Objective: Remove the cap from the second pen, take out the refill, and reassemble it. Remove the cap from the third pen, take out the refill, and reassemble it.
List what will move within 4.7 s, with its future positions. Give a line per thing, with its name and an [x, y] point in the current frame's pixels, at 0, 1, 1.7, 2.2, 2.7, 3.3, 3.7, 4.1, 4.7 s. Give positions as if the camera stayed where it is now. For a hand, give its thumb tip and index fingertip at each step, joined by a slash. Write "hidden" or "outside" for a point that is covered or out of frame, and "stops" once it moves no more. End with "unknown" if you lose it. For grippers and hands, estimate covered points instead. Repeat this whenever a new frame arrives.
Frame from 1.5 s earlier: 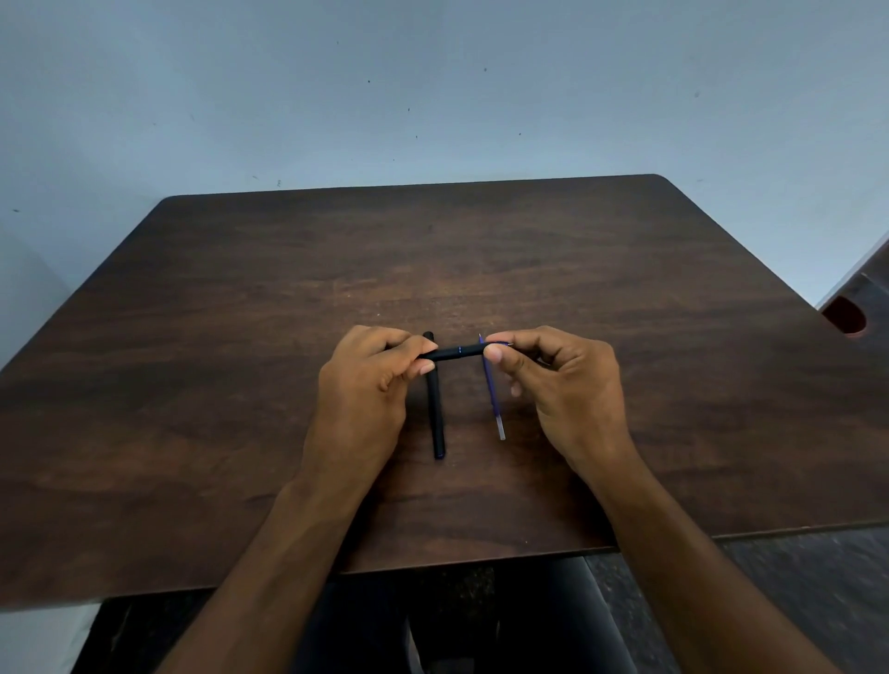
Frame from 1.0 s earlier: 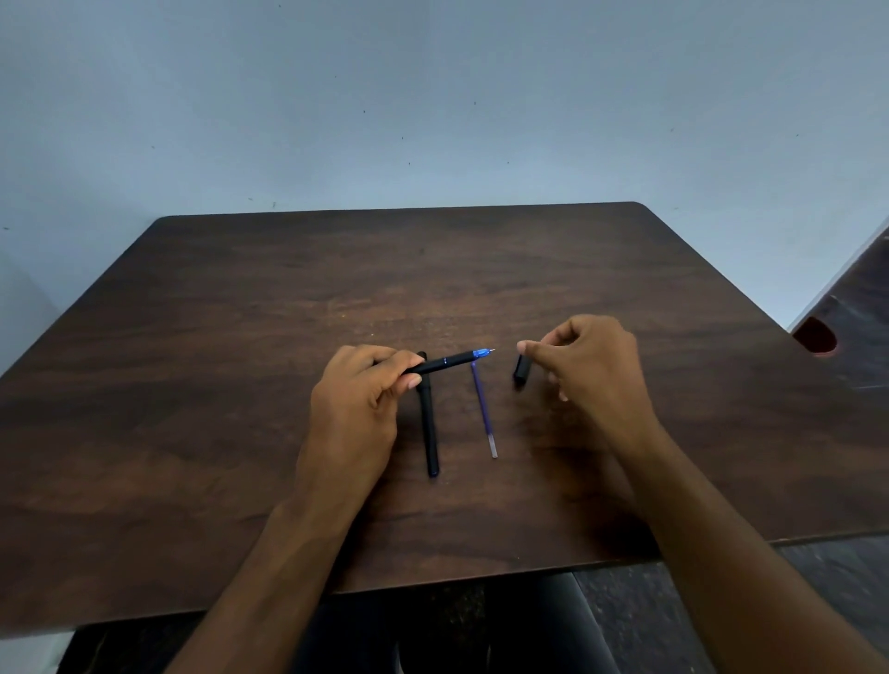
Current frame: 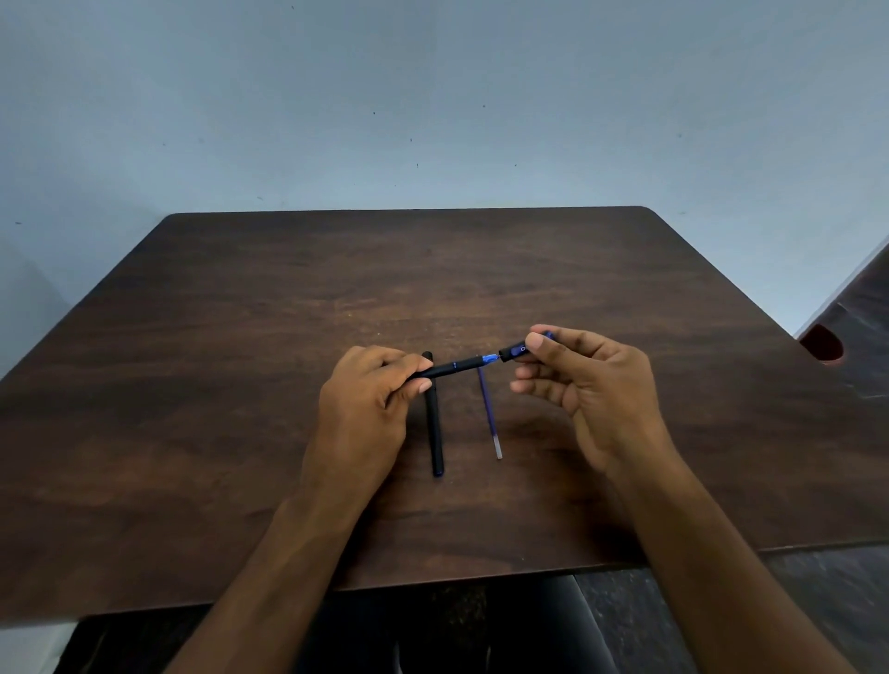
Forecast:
black pen with blue tip: [440, 370] [423, 363] [444, 365] [565, 390] [591, 406] [557, 352] [554, 399] stops
black pen cap with blue clip: [520, 349] [474, 349] [494, 324] [549, 337] [560, 363] [552, 352] [547, 359] stops
black pen barrel: [435, 427] [435, 427] [435, 427] [435, 427] [435, 427] [435, 427] [435, 427] [440, 416] [446, 399]
left hand: [420, 383]/[423, 364] [414, 373]/[419, 355] [453, 374]/[450, 355] [454, 363]/[454, 366] [421, 342]/[420, 347] [406, 332]/[406, 333] [400, 328]/[405, 329] [399, 333]/[402, 326] [422, 348]/[417, 332]
right hand: [536, 342]/[532, 335] [503, 332]/[490, 342] [460, 348]/[460, 350] [541, 358]/[555, 389] [546, 380]/[568, 381] [541, 361]/[555, 368] [415, 378]/[443, 387] [419, 378]/[444, 401] [430, 362]/[423, 399]

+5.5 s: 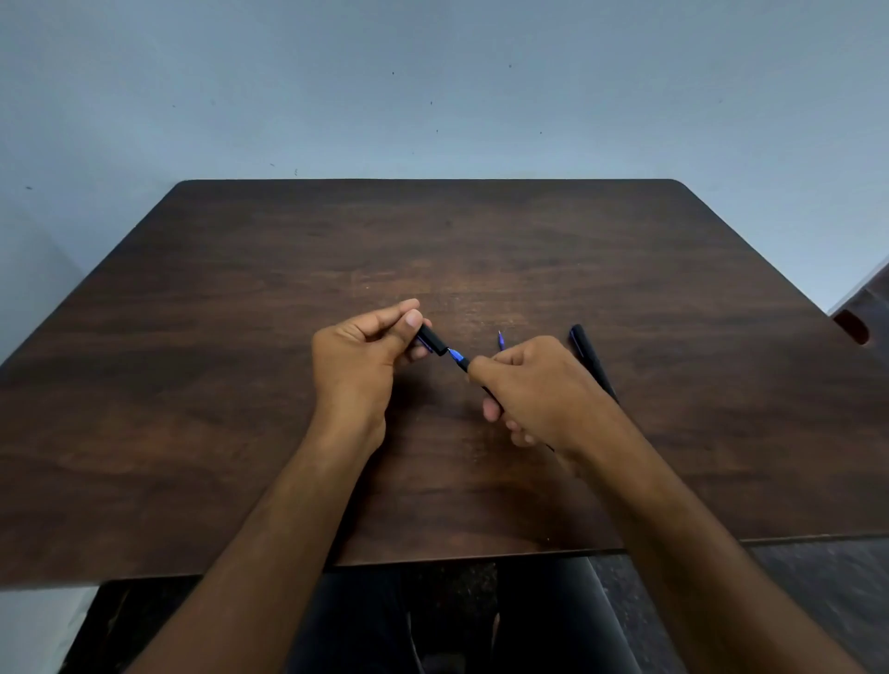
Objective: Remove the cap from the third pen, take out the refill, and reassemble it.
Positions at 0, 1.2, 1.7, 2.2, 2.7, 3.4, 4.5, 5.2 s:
black pen barrel: [495, 397] [537, 395] [519, 404] [529, 397] [527, 389] [521, 390] [508, 363] [510, 356]
black pen cap with blue clip: [431, 339] [452, 370] [451, 373] stops
black and blue pen grip section: [460, 360] [488, 345] [466, 331] [465, 326] [469, 325] [461, 325] stops
left hand: [416, 317]/[415, 305] [463, 342]/[444, 335] [463, 337]/[484, 332] [475, 325]/[479, 329] [463, 326]/[478, 309] [464, 328]/[474, 314] [473, 318]/[465, 323] [468, 318]/[477, 301]
right hand: [467, 368]/[482, 411] [509, 372]/[508, 369] [485, 369]/[476, 375] [487, 358]/[478, 369] [489, 356]/[479, 364] [486, 356]/[476, 360] [481, 357]/[475, 347] [488, 354]/[479, 346]

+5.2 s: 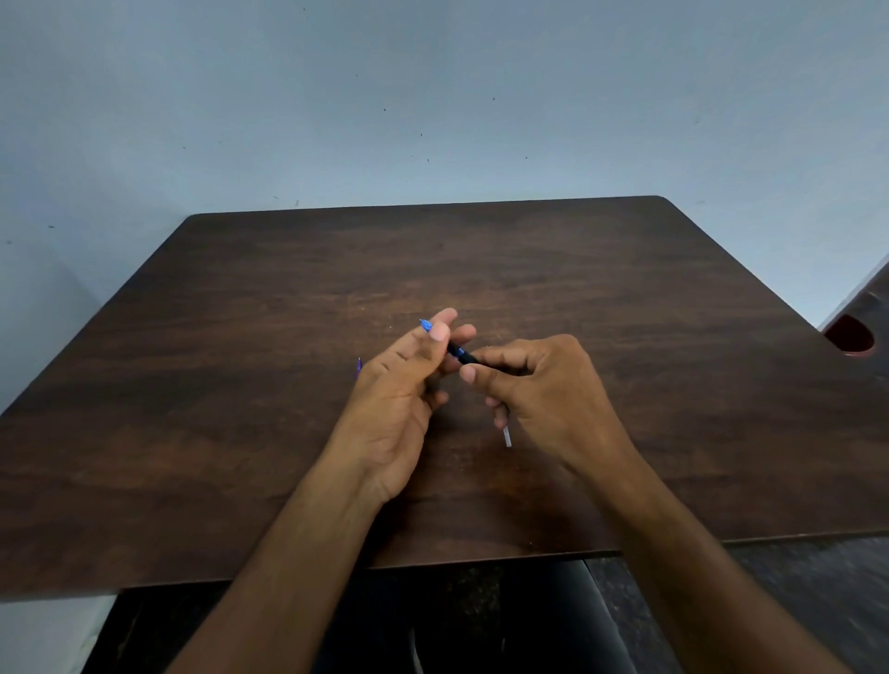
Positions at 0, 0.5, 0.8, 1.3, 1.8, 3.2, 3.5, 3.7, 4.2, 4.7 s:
black pen barrel: [479, 367] [475, 368] [498, 386] [517, 390] [514, 398] [487, 413] [485, 415] [480, 424] [475, 435] [481, 434]
black and blue pen grip section: [440, 338] [435, 339] [431, 327] [433, 378] [448, 412] [440, 425] stops
blue ink refill: hidden hidden [462, 355] [472, 347] [467, 354] [399, 330] [348, 358] [330, 395] [341, 409] [350, 411]
left hand: [447, 334]/[459, 318] [449, 326]/[443, 334] [440, 315]/[441, 324] [450, 370]/[438, 371] [469, 424]/[435, 400] [376, 309]/[386, 316] [340, 317]/[342, 329] [342, 353]/[332, 370] [358, 371]/[342, 386] [358, 366]/[339, 385]
right hand: [469, 367]/[460, 359] [466, 366]/[461, 347] [475, 357]/[468, 360] [492, 358]/[490, 376] [487, 362]/[485, 388] [452, 375]/[443, 376] [447, 374]/[438, 378] [439, 374]/[434, 387] [434, 372]/[438, 385] [441, 371]/[447, 384]

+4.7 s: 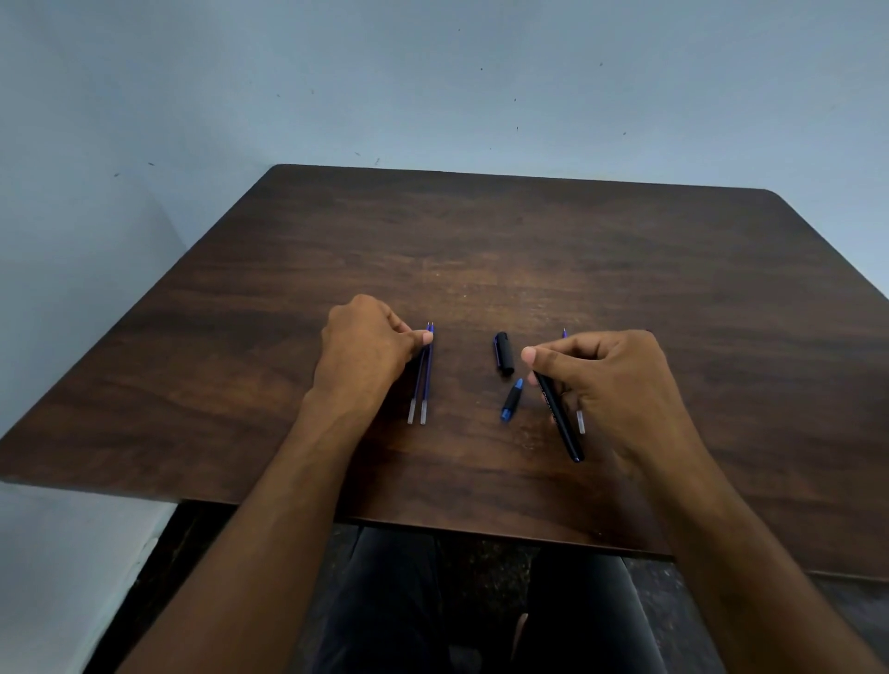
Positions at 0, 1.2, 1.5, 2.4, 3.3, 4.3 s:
black pen barrel: [560, 416] [529, 341] [506, 338] [499, 335] stops
blue ink refill: [576, 403] [576, 403] [576, 403] [559, 387] [551, 365] [627, 287]
left hand: [432, 330]/[412, 347] [538, 347]/[544, 323] [521, 341]/[528, 320] [511, 341]/[519, 315] stops
right hand: [525, 346]/[529, 361] [582, 324]/[586, 347] [562, 359]/[583, 375] [553, 371]/[588, 374] [534, 390]/[561, 381] [594, 305]/[592, 312]

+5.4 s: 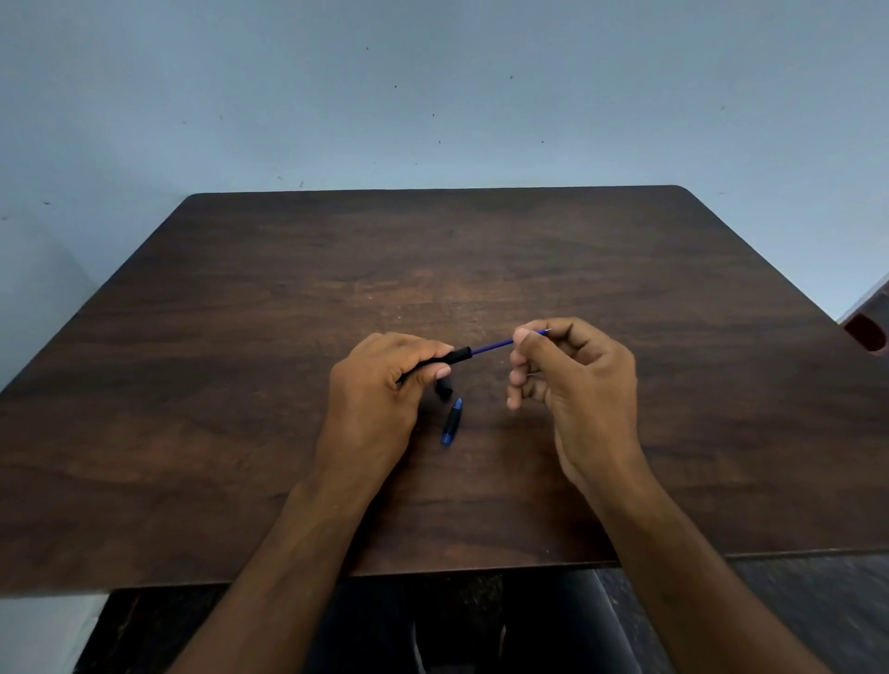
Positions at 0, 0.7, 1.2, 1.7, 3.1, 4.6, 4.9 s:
black and blue pen grip section: [453, 421] [453, 421] [454, 416] [559, 328] [493, 346] [485, 354] [487, 352]
blue ink refill: [493, 346] [472, 335] [477, 343] [481, 347] hidden hidden hidden
left hand: [444, 365]/[448, 343] [424, 357]/[428, 332] [430, 364]/[432, 340] [430, 364]/[434, 341] stops
right hand: [520, 335]/[516, 338] [463, 381]/[489, 411] [435, 401]/[469, 417] [549, 340]/[542, 332] [488, 354]/[482, 345] [500, 337]/[506, 363] [498, 351]/[501, 339]

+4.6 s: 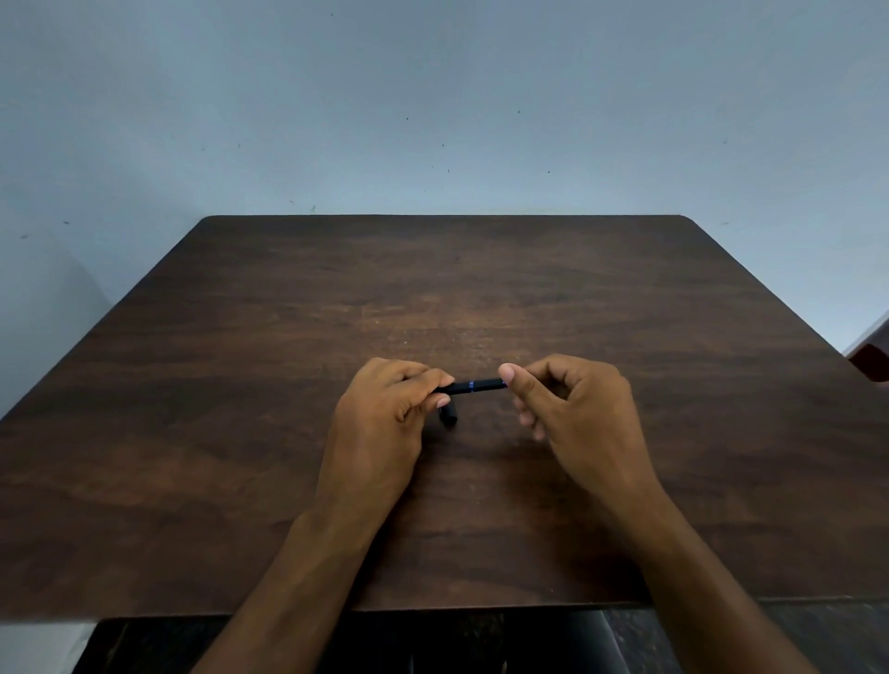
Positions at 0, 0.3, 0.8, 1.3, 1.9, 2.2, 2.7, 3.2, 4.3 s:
black pen barrel: [449, 389] [448, 389] [452, 391] [450, 391] [450, 391] [450, 390] [450, 391] [445, 388] [419, 370]
black pen cap with blue clip: [447, 413] [447, 413] [447, 413] [447, 413] [447, 413] [447, 413] [447, 413] [447, 413] [453, 395]
black and blue pen grip section: [490, 385] [493, 383] [492, 388] [492, 388] [490, 388] [489, 387] [490, 388] [482, 386] [461, 357]
left hand: [439, 395]/[443, 376] [437, 396]/[442, 376] [440, 396]/[446, 378] [438, 396]/[447, 380] [438, 396]/[447, 380] [436, 397]/[445, 379] [438, 391]/[445, 380] [431, 389]/[437, 375] [405, 379]/[414, 357]
right hand: [506, 368]/[512, 394] [504, 383]/[507, 370] [508, 364]/[519, 409] [507, 374]/[511, 394] [506, 386]/[507, 384] [507, 374]/[520, 401] [507, 391]/[514, 394] [497, 379]/[510, 405] [439, 405]/[448, 394]

